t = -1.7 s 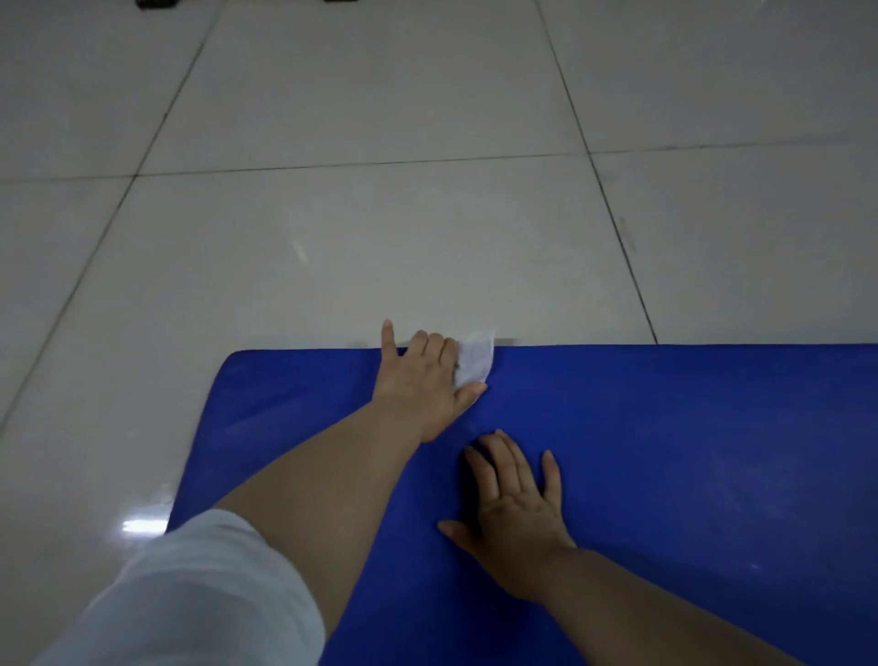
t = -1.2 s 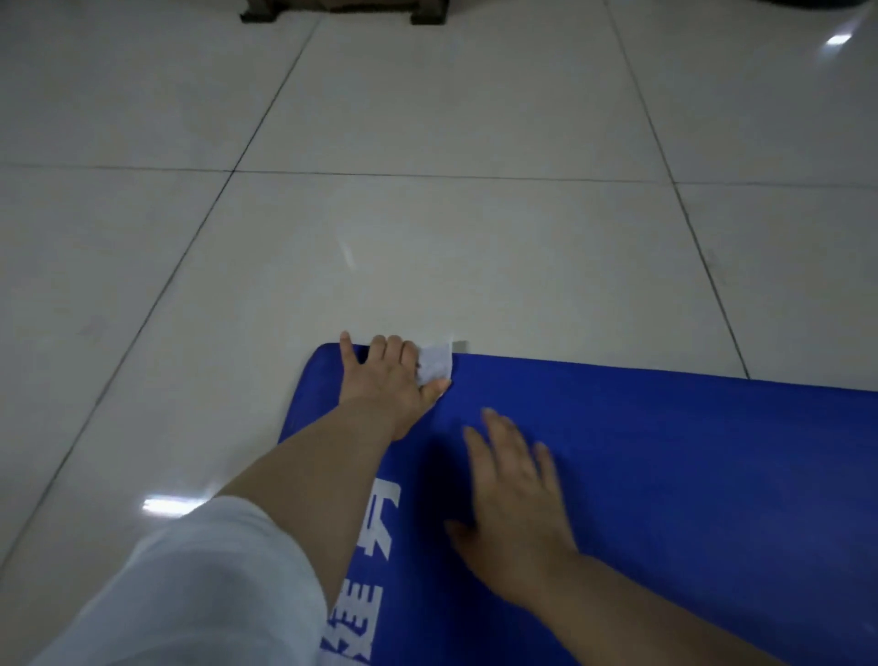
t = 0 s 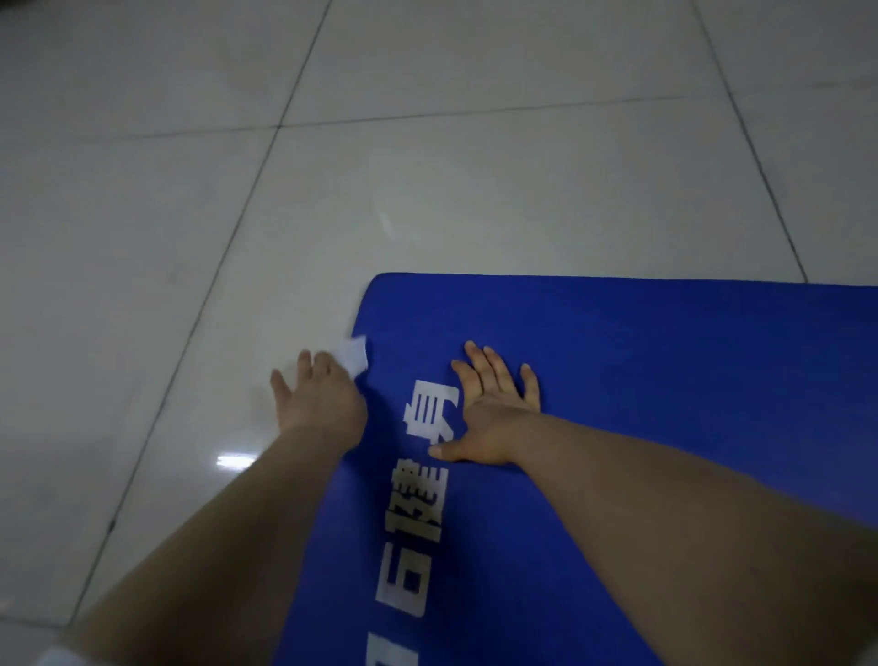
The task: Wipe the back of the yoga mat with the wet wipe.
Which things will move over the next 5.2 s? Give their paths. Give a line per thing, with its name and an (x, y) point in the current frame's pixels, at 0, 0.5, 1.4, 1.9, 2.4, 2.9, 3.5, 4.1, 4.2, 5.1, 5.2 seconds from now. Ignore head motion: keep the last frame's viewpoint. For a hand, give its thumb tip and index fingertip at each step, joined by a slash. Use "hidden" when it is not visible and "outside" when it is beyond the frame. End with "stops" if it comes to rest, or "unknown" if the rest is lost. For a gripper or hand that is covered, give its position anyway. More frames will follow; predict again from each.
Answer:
white wet wipe: (350, 357) (302, 472) outside outside outside outside outside outside outside outside outside
left hand: (342, 387)/(324, 350) (301, 511)/(274, 468) outside outside outside outside outside outside outside outside outside
right hand: (432, 450)/(457, 355) (391, 504)/(417, 443) outside/(324, 597) outside/(390, 637) outside outside outside outside outside outside outside

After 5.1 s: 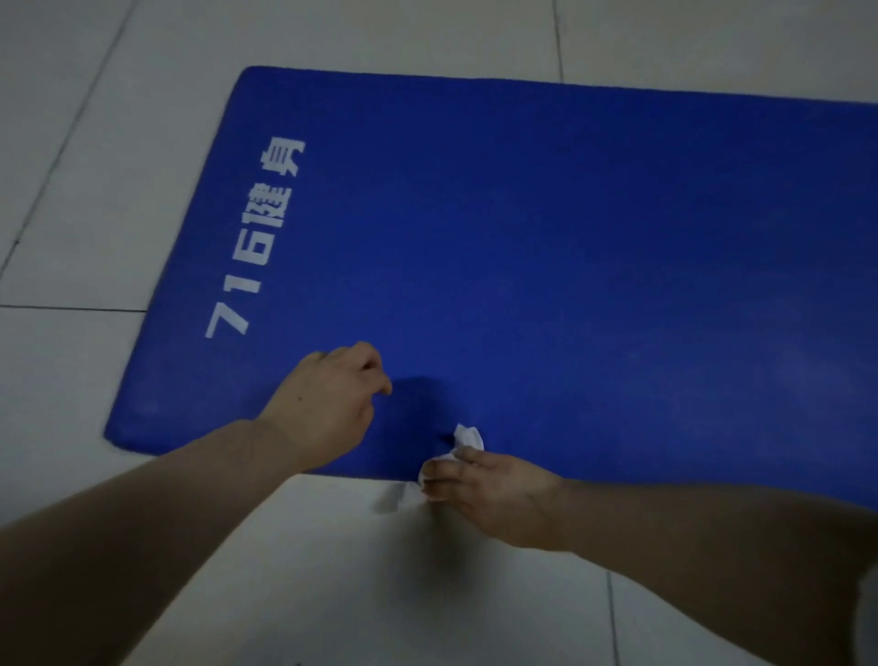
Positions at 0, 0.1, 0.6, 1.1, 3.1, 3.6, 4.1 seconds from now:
white wet wipe: (454, 450) (495, 457) (642, 478) (726, 495) (720, 490) outside outside
left hand: (378, 383)/(403, 372) (410, 390)/(432, 380) (605, 385)/(608, 378) (702, 442)/(684, 375) (703, 448)/(698, 380) outside outside
right hand: (483, 515)/(456, 495) (532, 515)/(498, 492) (701, 535)/(662, 511) (800, 562)/(745, 534) (756, 520)/(723, 487) outside outside

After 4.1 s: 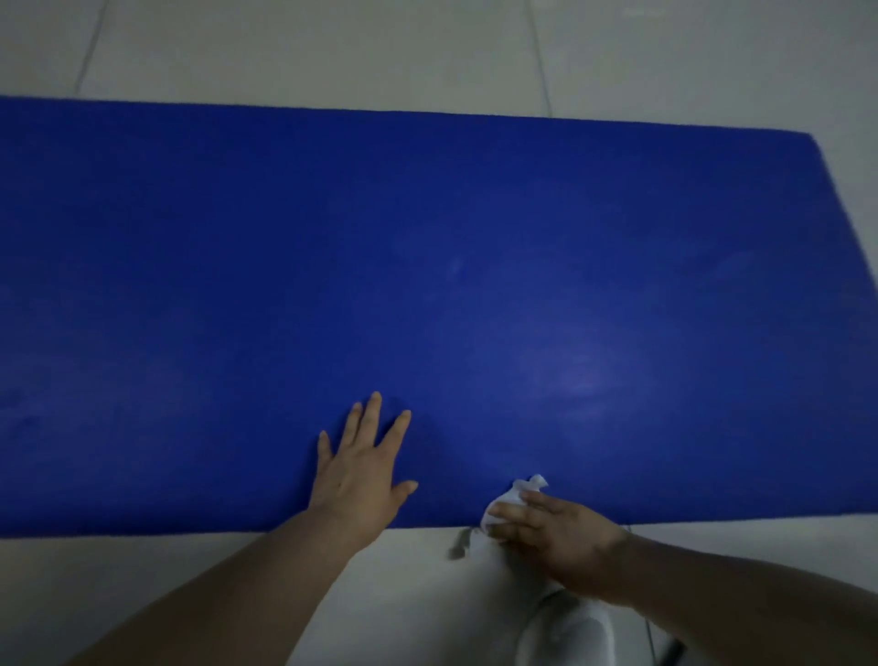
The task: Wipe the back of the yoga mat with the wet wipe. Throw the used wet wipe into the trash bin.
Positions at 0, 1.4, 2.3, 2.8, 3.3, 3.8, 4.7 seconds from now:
white wet wipe: (506, 505) (569, 504) (795, 490) (816, 475) outside outside (867, 393)
left hand: (415, 471)/(404, 399) (563, 361)/(582, 331) (690, 402)/(715, 371) (685, 413)/(715, 370) (728, 412)/(728, 382) (737, 405)/(730, 374) (830, 404)/(835, 343)
right hand: (565, 576)/(532, 548) (579, 510)/(580, 452) (822, 536)/(777, 521) (764, 456)/(818, 477) (877, 464)/outside outside (873, 406)/outside

